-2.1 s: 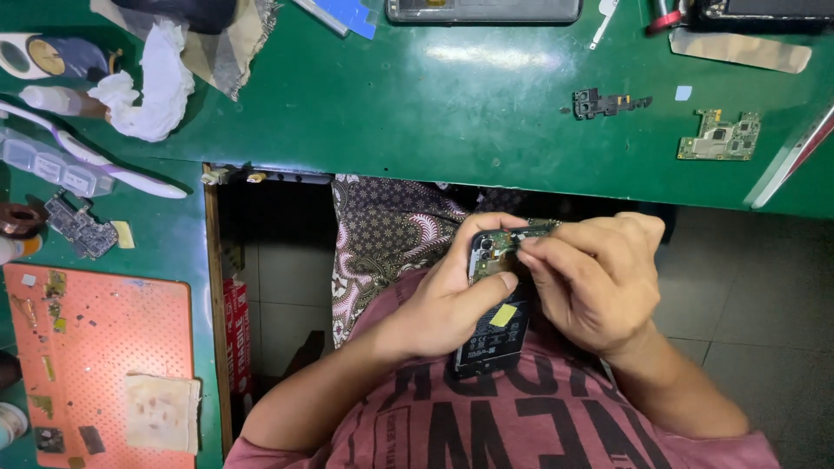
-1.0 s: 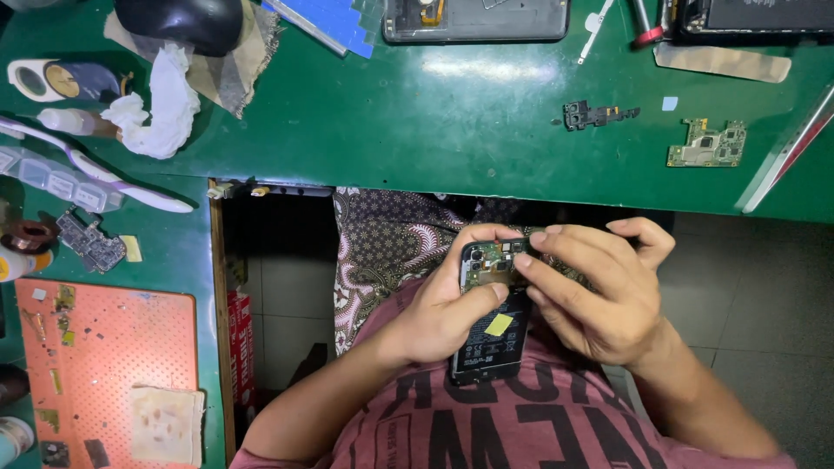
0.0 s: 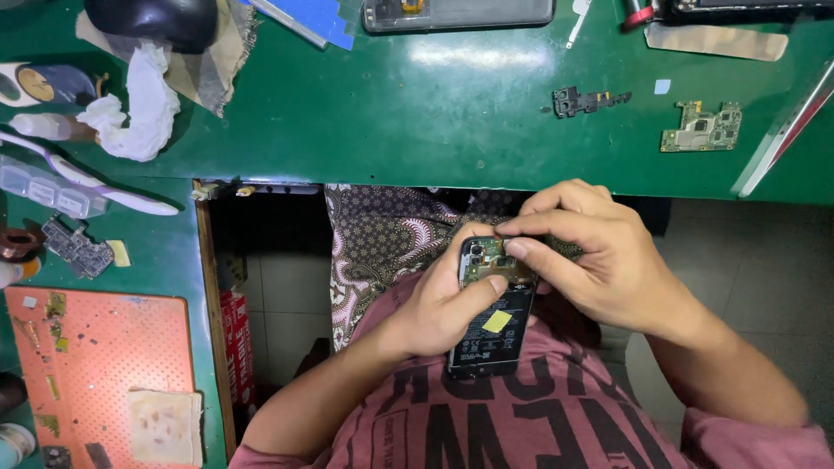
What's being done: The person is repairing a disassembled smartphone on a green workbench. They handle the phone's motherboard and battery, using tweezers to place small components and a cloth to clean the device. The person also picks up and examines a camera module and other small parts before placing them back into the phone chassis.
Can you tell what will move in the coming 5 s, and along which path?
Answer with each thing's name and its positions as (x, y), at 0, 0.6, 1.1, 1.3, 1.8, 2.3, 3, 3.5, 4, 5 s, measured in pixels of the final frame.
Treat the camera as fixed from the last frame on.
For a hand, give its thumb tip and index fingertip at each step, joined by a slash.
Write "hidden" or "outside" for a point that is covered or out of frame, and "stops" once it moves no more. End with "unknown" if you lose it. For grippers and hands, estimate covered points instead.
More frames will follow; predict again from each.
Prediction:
left hand: (498, 279)/(497, 256) (492, 270)/(490, 256) (484, 272)/(483, 241) (487, 279)/(485, 257) (483, 284)/(491, 252) (486, 275)/(484, 259) (482, 269)/(483, 251) (475, 291)/(491, 235) (478, 277)/(498, 241) (492, 286)/(497, 240)
right hand: (514, 247)/(499, 230) (558, 229)/(536, 207) (539, 258)/(525, 221) (525, 265)/(514, 229) (525, 269)/(514, 233) (522, 259)/(513, 232) (501, 271)/(502, 230) (537, 263)/(520, 228) (547, 255)/(527, 229) (701, 134)/(716, 118)

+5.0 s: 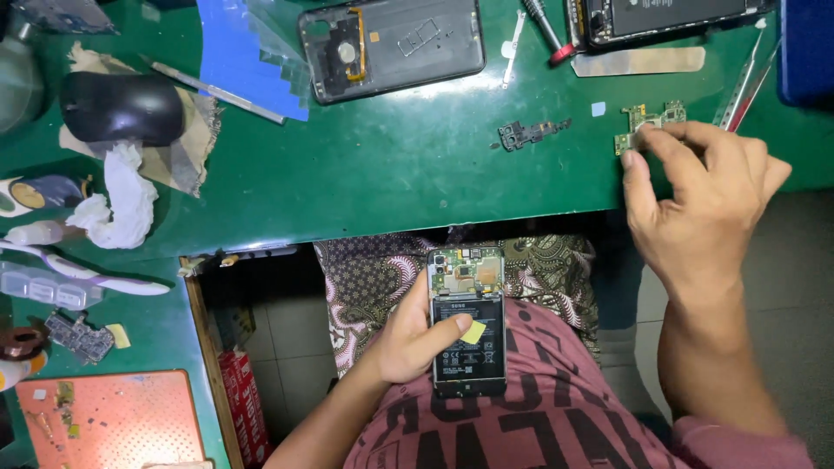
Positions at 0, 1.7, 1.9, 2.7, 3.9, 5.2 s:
opened smartphone with yellow sticker on battery: (468, 322) (461, 325) (462, 324) (446, 336) (460, 336) (462, 332)
black plastic camera cover bracket: (528, 133) hidden hidden (445, 290) (465, 286) (471, 275)
left hand: (464, 317)/(466, 271) (456, 309)/(449, 247) (453, 307)/(450, 250) (410, 293)/(450, 261) (451, 293)/(456, 274) (455, 270)/(458, 259)
right hand: (631, 149)/(640, 134) (554, 390)/(541, 370) outside/(546, 446) (474, 312)/(460, 305) (489, 277)/(490, 277) (488, 267)/(482, 265)

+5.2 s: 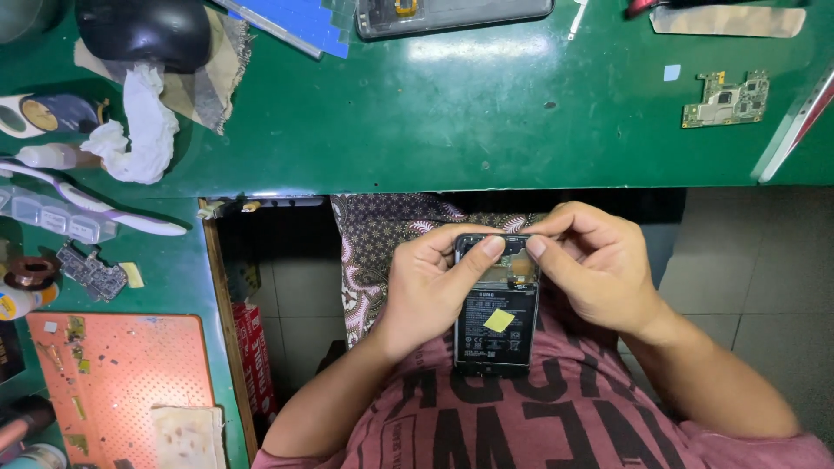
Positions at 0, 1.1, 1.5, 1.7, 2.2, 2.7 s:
opened smartphone with yellow sticker on battery: (498, 305) (509, 316) (507, 237) (509, 216) (482, 150) (471, 116)
black plastic camera cover bracket: (512, 246) (503, 230) (554, 181) (560, 166) (548, 120) (537, 92)
left hand: (499, 239)/(502, 228) (479, 226)/(495, 209) (527, 298)/(505, 177) (525, 281)/(509, 160) (483, 208)/(490, 91) (483, 181)/(473, 57)
right hand: (532, 240)/(525, 237) (526, 222)/(522, 236) (585, 197)/(578, 206) (588, 191)/(580, 196) (618, 162)/(596, 149) (626, 116)/(616, 120)

